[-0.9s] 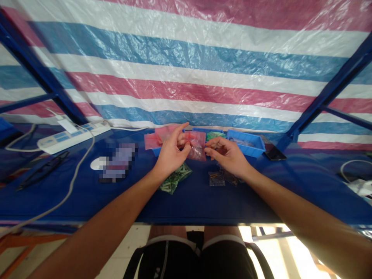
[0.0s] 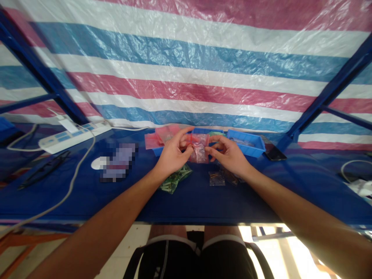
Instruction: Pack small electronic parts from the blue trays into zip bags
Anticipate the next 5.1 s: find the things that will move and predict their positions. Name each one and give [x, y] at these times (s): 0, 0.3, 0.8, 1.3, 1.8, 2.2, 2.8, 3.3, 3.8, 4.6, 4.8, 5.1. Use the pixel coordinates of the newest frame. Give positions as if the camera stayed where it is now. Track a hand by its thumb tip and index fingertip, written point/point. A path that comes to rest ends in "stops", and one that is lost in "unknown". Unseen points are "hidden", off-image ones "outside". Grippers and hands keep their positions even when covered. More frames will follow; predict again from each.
pink zip bag of metal parts: [199, 148] [202, 144] [203, 143] [204, 144] [204, 150] [208, 145] [206, 146] [207, 150] [187, 129] [177, 133] [172, 132] [172, 132]
light green zip bag of parts: [170, 184] [170, 184] [170, 184] [170, 184] [170, 184] [170, 184] [170, 184] [170, 184] [170, 184] [170, 184] [179, 178] [193, 161]
left hand: [194, 149]/[195, 129] [199, 147]/[195, 136] [198, 142]/[195, 140] [200, 146]/[197, 141] [201, 147]/[198, 135] [206, 161]/[208, 147] [200, 147]/[197, 131] [199, 145]/[199, 132] [184, 135]/[183, 127] [178, 138]/[180, 129] [189, 143]/[194, 139] [194, 144]/[198, 142]
right hand: [206, 150]/[207, 143] [210, 144]/[211, 142] [211, 142]/[213, 141] [210, 145]/[209, 142] [208, 148]/[206, 141] [212, 141]/[209, 141] [210, 146]/[210, 146] [209, 145]/[209, 140] [214, 138]/[213, 135] [186, 197]/[173, 181] [192, 179]/[182, 176] [202, 159]/[195, 159]

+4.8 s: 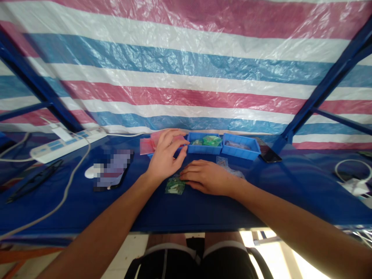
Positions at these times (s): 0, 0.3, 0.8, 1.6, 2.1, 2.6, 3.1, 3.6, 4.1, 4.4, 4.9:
light green zip bag of parts: [174, 186] [188, 167] [197, 164] [199, 157] [199, 153] [199, 155] [194, 151] [197, 152] [197, 154] [197, 155] [191, 146]
dark green zip bag of parts: [179, 176] hidden hidden hidden [215, 168] stops
left hand: [185, 148]/[189, 144] [189, 150]/[193, 148] [197, 159]/[199, 153] [196, 158]/[198, 150] [200, 163]/[200, 143] [195, 159]/[203, 151] [195, 154]/[196, 150] [200, 162]/[200, 146] [196, 160]/[201, 151] [195, 158]/[199, 152] [193, 149]/[193, 149]
right hand: [188, 185]/[179, 183] [198, 164]/[191, 164] [201, 159]/[197, 158] [202, 158]/[198, 157] [200, 155]/[202, 146] [202, 154]/[200, 149] [199, 156]/[197, 155] [200, 155]/[200, 146] [200, 154]/[199, 147] [200, 153]/[200, 150] [208, 144]/[210, 157]

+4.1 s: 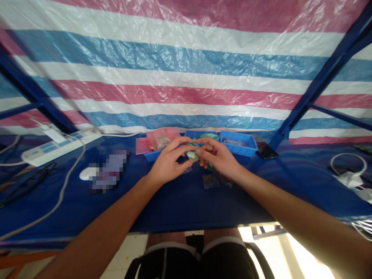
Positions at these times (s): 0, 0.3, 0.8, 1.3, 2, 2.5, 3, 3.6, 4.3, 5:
light green zip bag of parts: [192, 152] [192, 153] [186, 145] [189, 150] [195, 146] [193, 152] [195, 149] [196, 149] [192, 141] [187, 139]
left hand: [193, 159]/[198, 149] [192, 157]/[196, 151] [190, 148]/[189, 147] [192, 153]/[186, 161] [197, 159]/[193, 145] [190, 156]/[197, 147] [191, 154]/[197, 147] [191, 152]/[197, 149] [185, 145]/[190, 141] [182, 141]/[185, 137]
right hand: [197, 153]/[195, 145] [196, 151]/[197, 149] [205, 142]/[207, 155] [195, 157]/[198, 157] [199, 149]/[202, 151] [199, 149]/[200, 153] [201, 145]/[202, 156] [200, 146]/[201, 158] [191, 198]/[186, 192] [192, 177]/[187, 175]

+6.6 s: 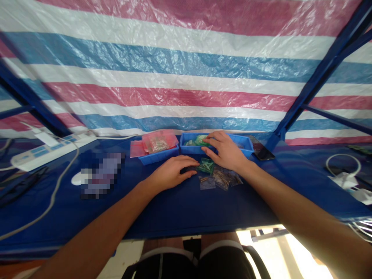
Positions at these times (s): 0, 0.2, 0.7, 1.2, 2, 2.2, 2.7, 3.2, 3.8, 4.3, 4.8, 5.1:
tiny clear zip bag of parts: [188, 171] [190, 170] [190, 173] [189, 162] [193, 157] [193, 157] [192, 157] [194, 155] [195, 160] [195, 153] stops
left hand: [197, 173]/[201, 167] [194, 168]/[198, 165] [192, 171]/[197, 167] [190, 158]/[191, 155] [192, 163]/[197, 160] [191, 161]/[194, 159] [190, 159]/[192, 155] [191, 159]/[192, 153] [192, 161]/[194, 157] [193, 162]/[197, 150] [190, 158]/[193, 155] [190, 159]/[191, 157]
right hand: [204, 150]/[201, 142] [205, 149]/[200, 141] [203, 153]/[199, 151] [194, 165]/[192, 153] [196, 156]/[196, 153] [198, 151]/[195, 156] [194, 162]/[193, 158] [195, 162]/[194, 157] [193, 165]/[195, 162] [197, 156]/[197, 148] [196, 155]/[193, 152] [195, 158]/[193, 154]

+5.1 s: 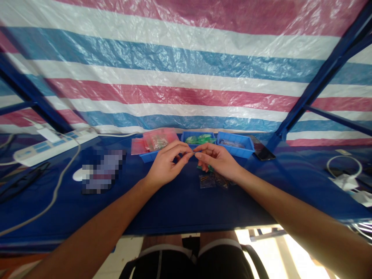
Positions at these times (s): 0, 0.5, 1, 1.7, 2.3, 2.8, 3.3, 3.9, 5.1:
dark green zip bag of parts: [206, 167] [206, 167] [206, 167] [206, 167] [206, 167] [206, 167] [207, 163] [189, 161] [192, 172]
tiny clear zip bag of parts: [194, 152] [195, 154] [194, 156] [195, 158] [196, 156] [217, 139] hidden hidden hidden
small clear zip bag of brown parts: [207, 181] [207, 181] [207, 181] [207, 181] [207, 181] [207, 181] [207, 181] [198, 160] [194, 153]
left hand: [191, 157]/[192, 155] [193, 159]/[194, 158] [194, 161]/[193, 162] [195, 164]/[195, 164] [194, 162]/[194, 161] [199, 173]/[203, 163] [206, 189]/[212, 173] [197, 165]/[197, 160] [194, 158]/[195, 157]
right hand: [196, 156]/[194, 153] [197, 154]/[197, 159] [197, 156]/[197, 161] [195, 158]/[196, 162] [197, 157]/[198, 158] [214, 140]/[212, 137] [220, 139]/[226, 146] [201, 158]/[199, 154] [198, 158]/[199, 160]

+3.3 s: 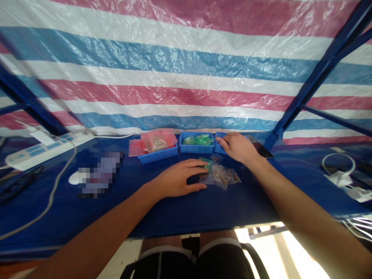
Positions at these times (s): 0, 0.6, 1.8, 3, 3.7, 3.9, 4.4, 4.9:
dark green zip bag of parts: [206, 164] [188, 162] [191, 173] stops
small clear zip bag of brown parts: [206, 179] [197, 161] [193, 154] [190, 159] [189, 156] [189, 157] [190, 161] [190, 157]
left hand: [205, 190]/[211, 174] [195, 166]/[195, 161] [193, 158]/[194, 157] [196, 164]/[197, 151] [193, 160]/[192, 159] [194, 161]/[193, 160] [196, 164]/[195, 163] [194, 160]/[193, 156]
right hand: [219, 139]/[225, 146] [199, 159]/[197, 155] [197, 158]/[197, 160] [198, 163]/[196, 161] [195, 161]/[195, 161] [195, 162]/[196, 162] [194, 166]/[196, 166] [195, 160]/[196, 152]

